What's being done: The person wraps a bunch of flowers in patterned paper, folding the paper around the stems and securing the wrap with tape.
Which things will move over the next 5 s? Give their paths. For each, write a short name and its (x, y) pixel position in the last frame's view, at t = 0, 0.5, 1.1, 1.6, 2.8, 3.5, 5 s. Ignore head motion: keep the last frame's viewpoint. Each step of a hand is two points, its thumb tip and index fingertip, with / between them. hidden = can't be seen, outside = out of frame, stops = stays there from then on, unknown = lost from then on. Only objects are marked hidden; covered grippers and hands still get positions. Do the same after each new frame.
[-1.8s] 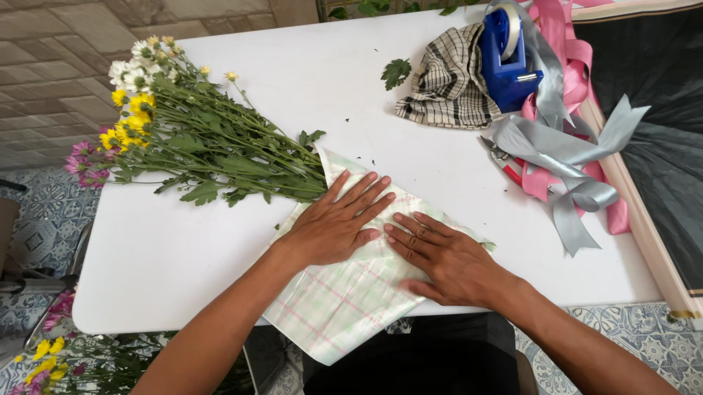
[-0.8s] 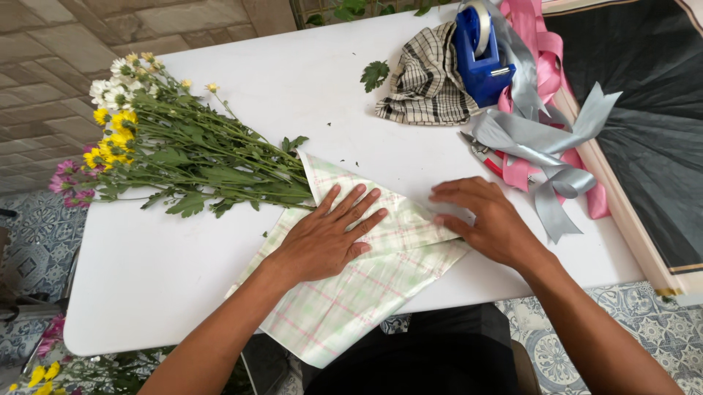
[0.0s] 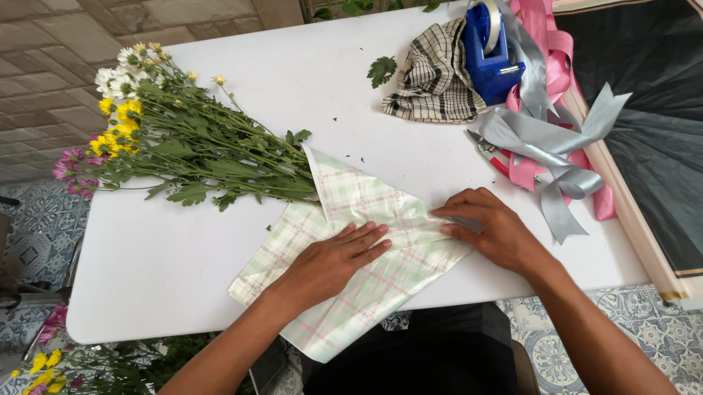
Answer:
plaid wrapping paper: (349, 252) (348, 253) (354, 248) (360, 224) (344, 212) (321, 209) (306, 237)
left hand: (363, 258)/(389, 244) (361, 257)/(390, 244) (375, 200)/(396, 179) (359, 145)/(374, 109) (377, 139)/(382, 102) (370, 254)/(376, 251) (321, 195)/(332, 188)
right hand: (447, 225)/(438, 210) (465, 232)/(462, 216) (463, 235)/(473, 216) (450, 230)/(449, 214) (450, 231)/(448, 208) (454, 227)/(447, 213) (390, 196)/(382, 179)

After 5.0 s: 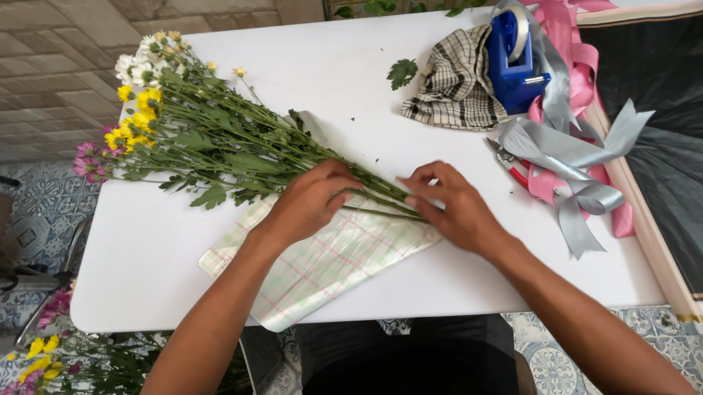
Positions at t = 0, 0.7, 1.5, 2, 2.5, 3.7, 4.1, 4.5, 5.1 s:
plaid wrapping paper: (324, 236) (321, 231) (321, 227) (323, 228) (324, 223) (319, 219) (317, 222) (308, 232) (304, 231)
left hand: (342, 194)/(353, 188) (311, 226)/(287, 190) (322, 240)/(327, 243) (306, 256)/(331, 240) (299, 253)/(333, 235) (299, 252)/(332, 231) (298, 253)/(331, 234) (306, 231)/(310, 228) (294, 231)/(305, 233)
right hand: (411, 200)/(405, 182) (392, 240)/(376, 225) (373, 252)/(365, 228) (385, 251)/(387, 231) (554, 85)/(552, 77) (538, 86)/(553, 80) (545, 93)/(558, 73) (369, 215)/(370, 195) (327, 235)/(339, 228)

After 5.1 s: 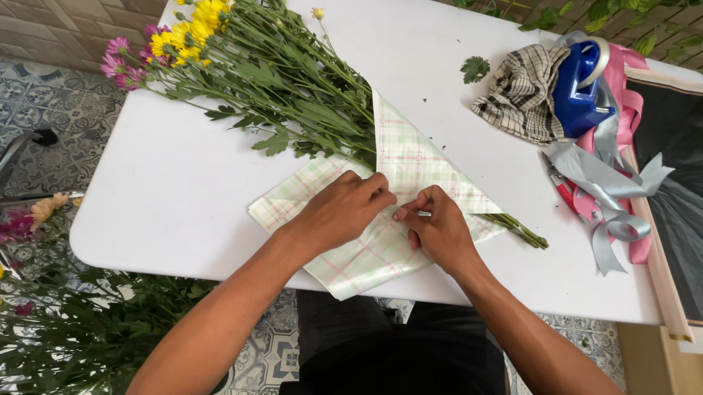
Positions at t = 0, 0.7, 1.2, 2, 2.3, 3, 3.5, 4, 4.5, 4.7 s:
plaid wrapping paper: (379, 203) (378, 205) (389, 205) (423, 198) (450, 168) (442, 180) (423, 178) (430, 152) (410, 148) (405, 147)
left hand: (374, 200)/(382, 204) (380, 210)/(379, 214) (370, 222)/(385, 213) (393, 252)/(403, 246) (442, 153)/(448, 143) (385, 230)/(399, 207) (397, 207)/(402, 201) (415, 95)/(415, 91) (408, 84)/(405, 82) (406, 86)/(401, 87)
right hand: (401, 212)/(414, 207) (400, 216)/(419, 204) (425, 210)/(433, 196) (478, 259)/(471, 206) (487, 249)/(475, 204) (492, 247)/(475, 202) (437, 187)/(406, 194) (458, 165)/(430, 164) (458, 139)/(447, 136) (453, 149)/(449, 132)

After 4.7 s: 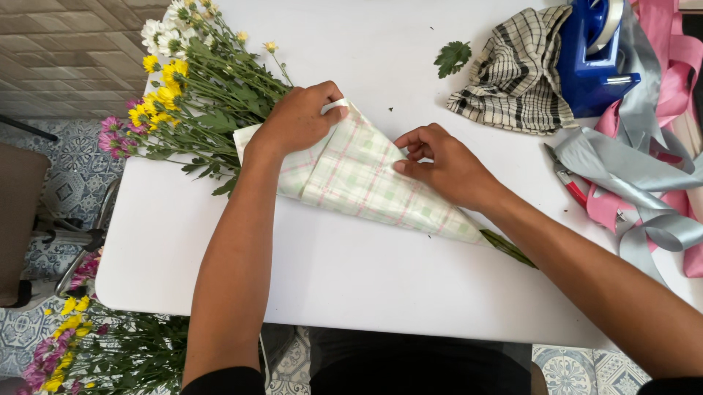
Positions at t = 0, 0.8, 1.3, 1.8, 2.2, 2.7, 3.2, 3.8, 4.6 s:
plaid wrapping paper: (351, 173) (344, 170) (343, 169) (343, 168) (343, 169) (342, 171) (345, 170) (338, 168) (355, 160)
left hand: (339, 112)/(339, 111) (363, 148)/(362, 108) (353, 119)/(334, 95) (398, 150)/(394, 150) (390, 145)/(386, 150) (420, 210)/(424, 177) (426, 208)/(432, 178) (449, 183)/(435, 180) (455, 198)/(438, 196)
right hand: (402, 168)/(400, 148) (426, 192)/(432, 185) (427, 190)/(433, 185) (428, 191)/(433, 186) (429, 192)/(431, 182) (434, 193)/(433, 186) (483, 243)/(479, 228) (482, 250)/(482, 230) (483, 250)/(482, 230)

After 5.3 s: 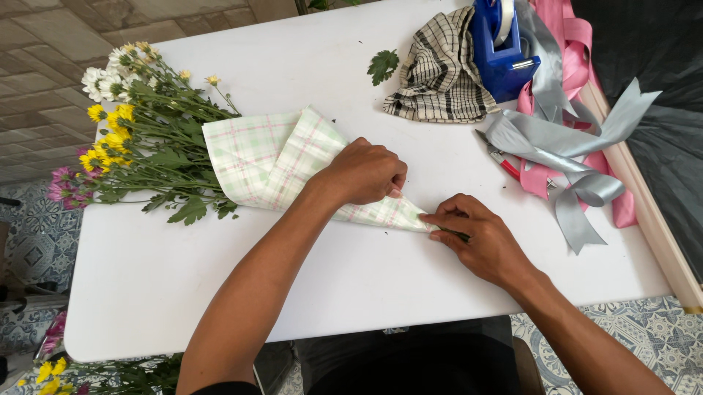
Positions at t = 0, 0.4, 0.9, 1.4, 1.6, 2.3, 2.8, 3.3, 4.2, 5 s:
bunch of flowers: (187, 144) (188, 146) (187, 148) (191, 147) (187, 153) (166, 166) (158, 173) (153, 173) stops
plaid wrapping paper: (302, 170) (303, 170) (302, 175) (301, 174) (296, 179) (265, 235) (253, 246) (252, 246) stops
left hand: (396, 192)/(391, 192) (411, 223)/(416, 210) (396, 221)/(383, 185) (397, 250)/(396, 235) (413, 255)/(418, 245) (368, 292)/(377, 280) (357, 310)/(366, 298) (350, 317)/(360, 306) (347, 321)/(357, 309) (349, 323)/(359, 311)
right hand: (432, 235)/(425, 219) (434, 236)/(426, 226) (433, 236)/(424, 224) (435, 234)/(423, 224) (435, 248)/(416, 235) (354, 272)/(356, 251) (295, 246)/(300, 253) (268, 189)/(273, 195) (292, 218)/(296, 198) (282, 223)/(282, 210)

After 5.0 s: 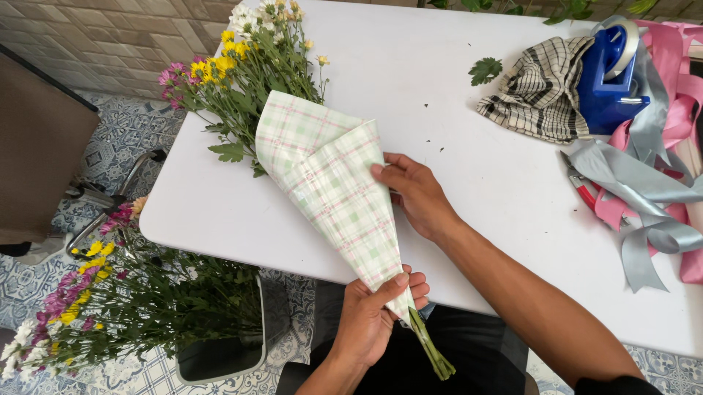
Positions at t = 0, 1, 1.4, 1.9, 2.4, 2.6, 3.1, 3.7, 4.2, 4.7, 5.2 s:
bunch of flowers: (269, 94) (269, 97) (273, 95) (273, 94) (281, 94) (286, 90) (280, 92) (282, 92) (273, 96) stops
left hand: (406, 277)/(413, 272) (410, 270)/(417, 267) (415, 268)/(423, 270) (403, 250)/(407, 250) (399, 254)/(394, 243) (395, 255)/(389, 240) (396, 256)/(394, 247) (397, 256)/(396, 248) (391, 259)/(387, 247) stops
right hand: (374, 169)/(371, 161) (421, 278)/(419, 284) (410, 294)/(413, 263) (411, 292)/(422, 262) (426, 282)/(431, 259) (531, 210)/(529, 199) (636, 89)/(636, 90) (642, 100)/(639, 109) (651, 106)/(644, 102) (389, 232)/(398, 175) (396, 235)/(403, 188)

